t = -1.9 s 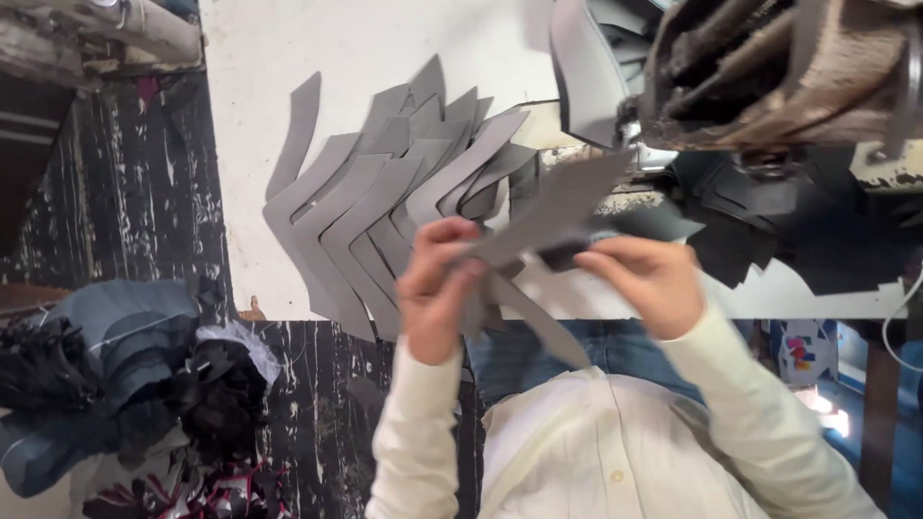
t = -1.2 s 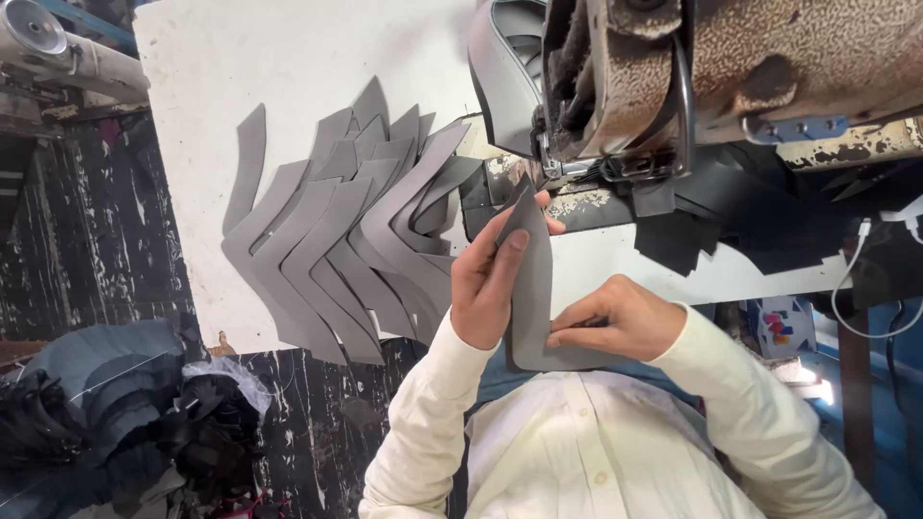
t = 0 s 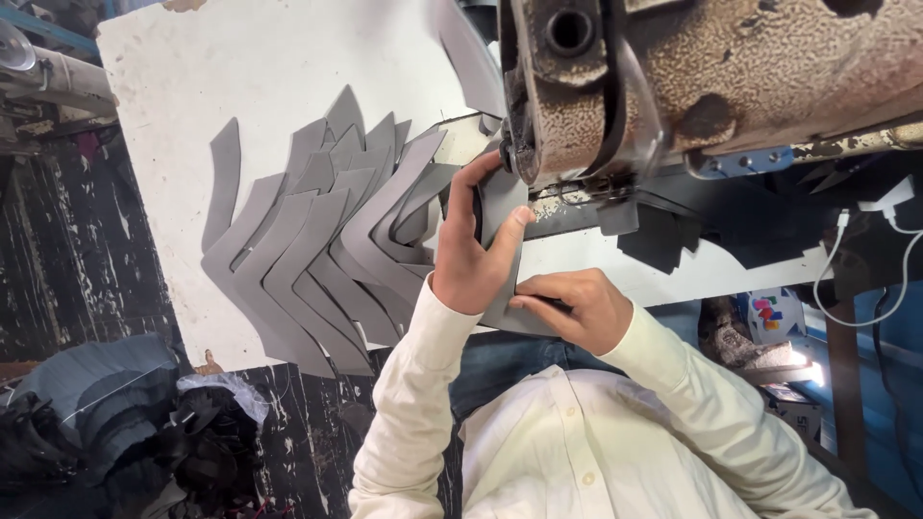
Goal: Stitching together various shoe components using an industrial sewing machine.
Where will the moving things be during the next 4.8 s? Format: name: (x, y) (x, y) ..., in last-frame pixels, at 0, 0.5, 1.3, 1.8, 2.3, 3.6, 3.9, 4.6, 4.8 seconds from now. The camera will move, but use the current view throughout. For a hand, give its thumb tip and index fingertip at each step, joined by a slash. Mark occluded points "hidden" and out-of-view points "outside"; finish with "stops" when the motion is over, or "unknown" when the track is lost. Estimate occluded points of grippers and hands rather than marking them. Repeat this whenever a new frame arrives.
grey V-shaped strip: (505, 259) (517, 258) (530, 212) (513, 215) (483, 143) (436, 102) stops
grey V-shaped strip: (281, 281) (281, 281) (281, 281) (281, 281) (281, 281) (281, 281) (286, 281) (439, 278) (458, 241)
black leather piece: hidden hidden hidden hidden hidden (739, 173) (653, 201) (413, 280) (435, 297)
left hand: (522, 212)/(498, 157) (513, 208)/(492, 160) (498, 186)/(486, 149) (503, 188)/(494, 151) (497, 220)/(489, 171) (363, 233)/(348, 196) (293, 306)/(267, 296) (409, 318)/(404, 302) (446, 298)/(444, 274)
right hand: (522, 306)/(519, 299) (545, 265)/(538, 258) (574, 221)/(562, 200) (532, 239)/(529, 232) (526, 226)/(527, 225) (721, 183)/(736, 177) unknown

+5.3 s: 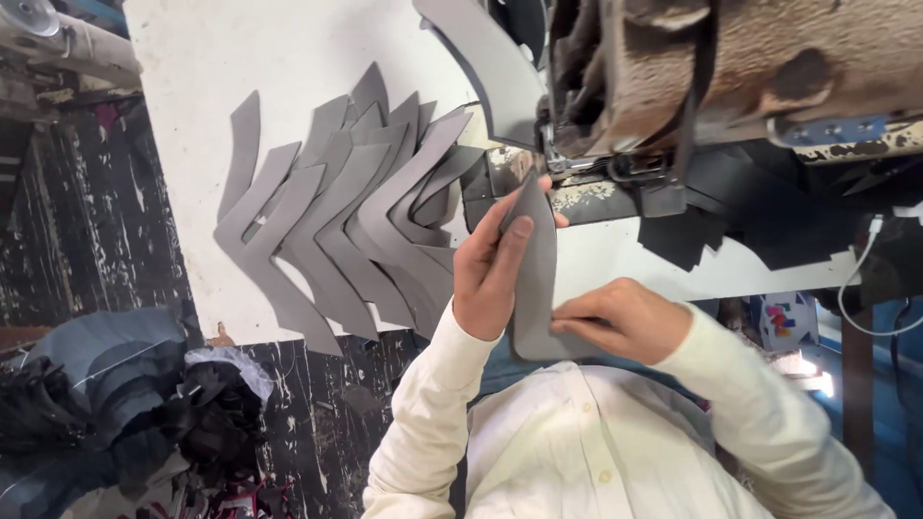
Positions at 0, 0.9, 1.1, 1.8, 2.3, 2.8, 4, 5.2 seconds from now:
grey V-shaped strip: (534, 281) (539, 251) (545, 252) (553, 187) (554, 199) (541, 165) (521, 88) (521, 88)
grey V-shaped strip: (257, 257) (257, 257) (257, 257) (257, 257) (257, 257) (257, 257) (257, 257) (287, 237)
black leather piece: hidden (518, 185) (516, 186) (670, 245) hidden hidden hidden hidden
left hand: (523, 224)/(539, 184) (555, 181)/(543, 142) (552, 176)/(540, 145) (561, 206)/(541, 170) (541, 155)/(541, 118) (541, 188)/(536, 138) (490, 122)/(504, 107) (308, 242)/(268, 209)
right hand: (563, 335)/(556, 330) (562, 284)/(552, 278) (574, 275)/(563, 268) (616, 188)/(616, 173) (575, 224)/(579, 213) (574, 209)/(578, 209) (687, 176)/(687, 171) (687, 213)/(697, 210)

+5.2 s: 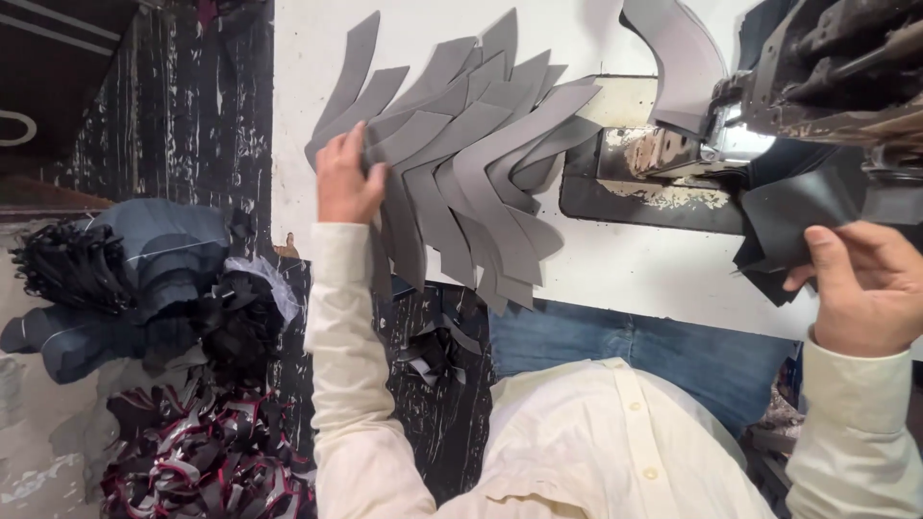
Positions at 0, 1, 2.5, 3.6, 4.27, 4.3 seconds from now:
grey V-shaped strip: (366, 161) (602, 238) (724, 214) (784, 163) (735, 187) (735, 187)
black leather piece: (800, 213) (614, 267) (647, 168) (808, 263) hidden hidden
left hand: (387, 171)/(358, 128) (569, 225)/(587, 204) (699, 173)/(703, 120) (698, 171)/(690, 128) (692, 152)/(694, 113) (691, 154)/(694, 113)
right hand: (817, 230)/(829, 230) (618, 291)/(603, 279) (660, 280)/(652, 272) (776, 195)/(773, 167) (695, 210)/(694, 204) (697, 209)/(697, 204)

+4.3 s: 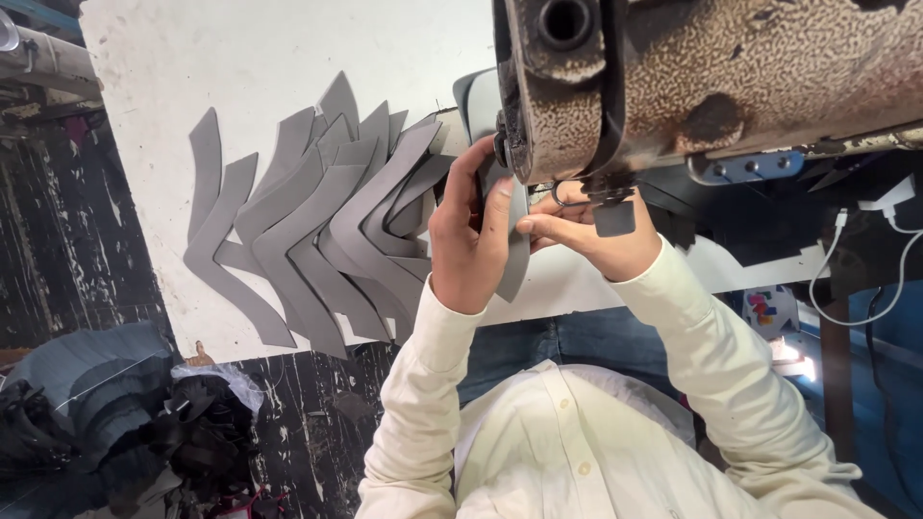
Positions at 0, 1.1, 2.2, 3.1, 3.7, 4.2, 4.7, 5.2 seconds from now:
grey V-shaped strip: (512, 223) (454, 88) (454, 88) (454, 88) (454, 88) hidden hidden hidden
grey V-shaped strip: (268, 251) (268, 251) (450, 221) (508, 284) (507, 264) (500, 257) (503, 218) (524, 198)
left hand: (500, 183)/(491, 145) (481, 134)/(469, 99) (422, 288)/(425, 272) (496, 237)/(507, 192) (501, 204)/(502, 172) (507, 191)/(494, 157) (521, 245)/(498, 201) (511, 200)/(490, 164)
right hand: (531, 224)/(533, 217) (651, 151)/(670, 139) (458, 299)/(448, 284) (531, 335)/(517, 328) (514, 323)/(509, 318) (526, 296)/(517, 287) (548, 244)/(541, 232) (590, 209)/(568, 187)

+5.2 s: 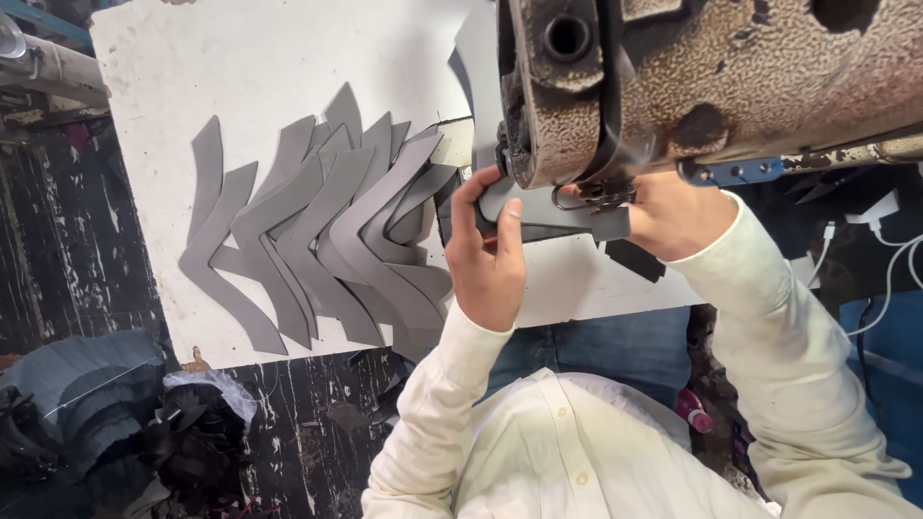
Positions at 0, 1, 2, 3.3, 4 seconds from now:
grey V-shaped strip: (525, 205) (493, 178) (485, 124) stops
light grey V-shaped strip: (346, 232) (346, 232) (346, 232) (458, 257) (512, 273)
left hand: (513, 206)/(494, 171) (498, 227)/(494, 181) (442, 186)/(412, 144) (428, 296)/(436, 273) (497, 226)/(499, 195)
right hand: (588, 215)/(568, 194) (532, 226)/(527, 223) (687, 185)/(703, 177) (480, 323)/(468, 312) (510, 331)/(503, 325)

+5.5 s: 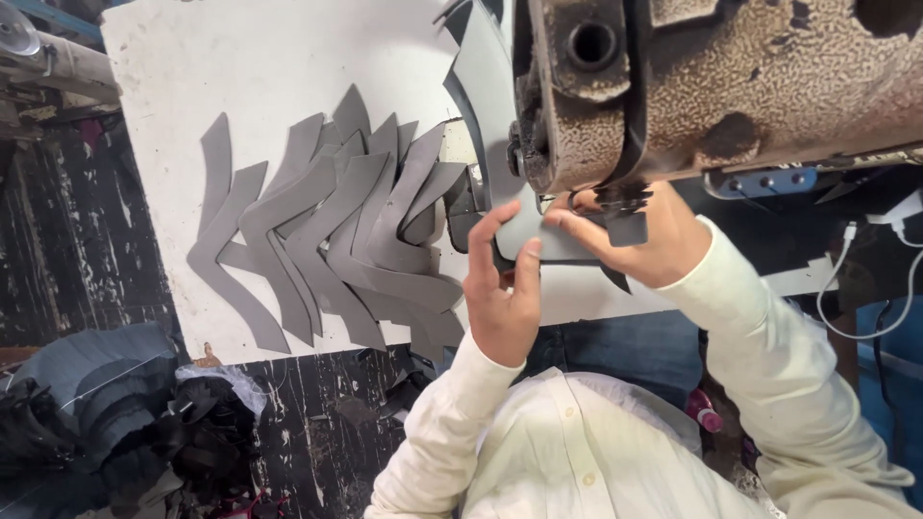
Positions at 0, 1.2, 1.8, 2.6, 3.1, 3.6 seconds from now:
light grey V-shaped strip: (516, 216) (513, 197) (474, 82) (471, 117) stops
grey V-shaped strip: (298, 241) (298, 241) (298, 241) (326, 230) (323, 268) (463, 277)
black leather piece: hidden hidden hidden (660, 234) (552, 241) (471, 345)
left hand: (535, 245)/(511, 204) (508, 209)/(501, 161) (511, 186)/(507, 159) (327, 254)/(304, 214) (328, 288)/(317, 278) (458, 276)/(474, 260)
right hand: (562, 228)/(567, 210) (541, 228)/(542, 223) (546, 207)/(539, 202) (700, 192)/(707, 197) (571, 259)/(568, 245) (515, 320)/(508, 315)

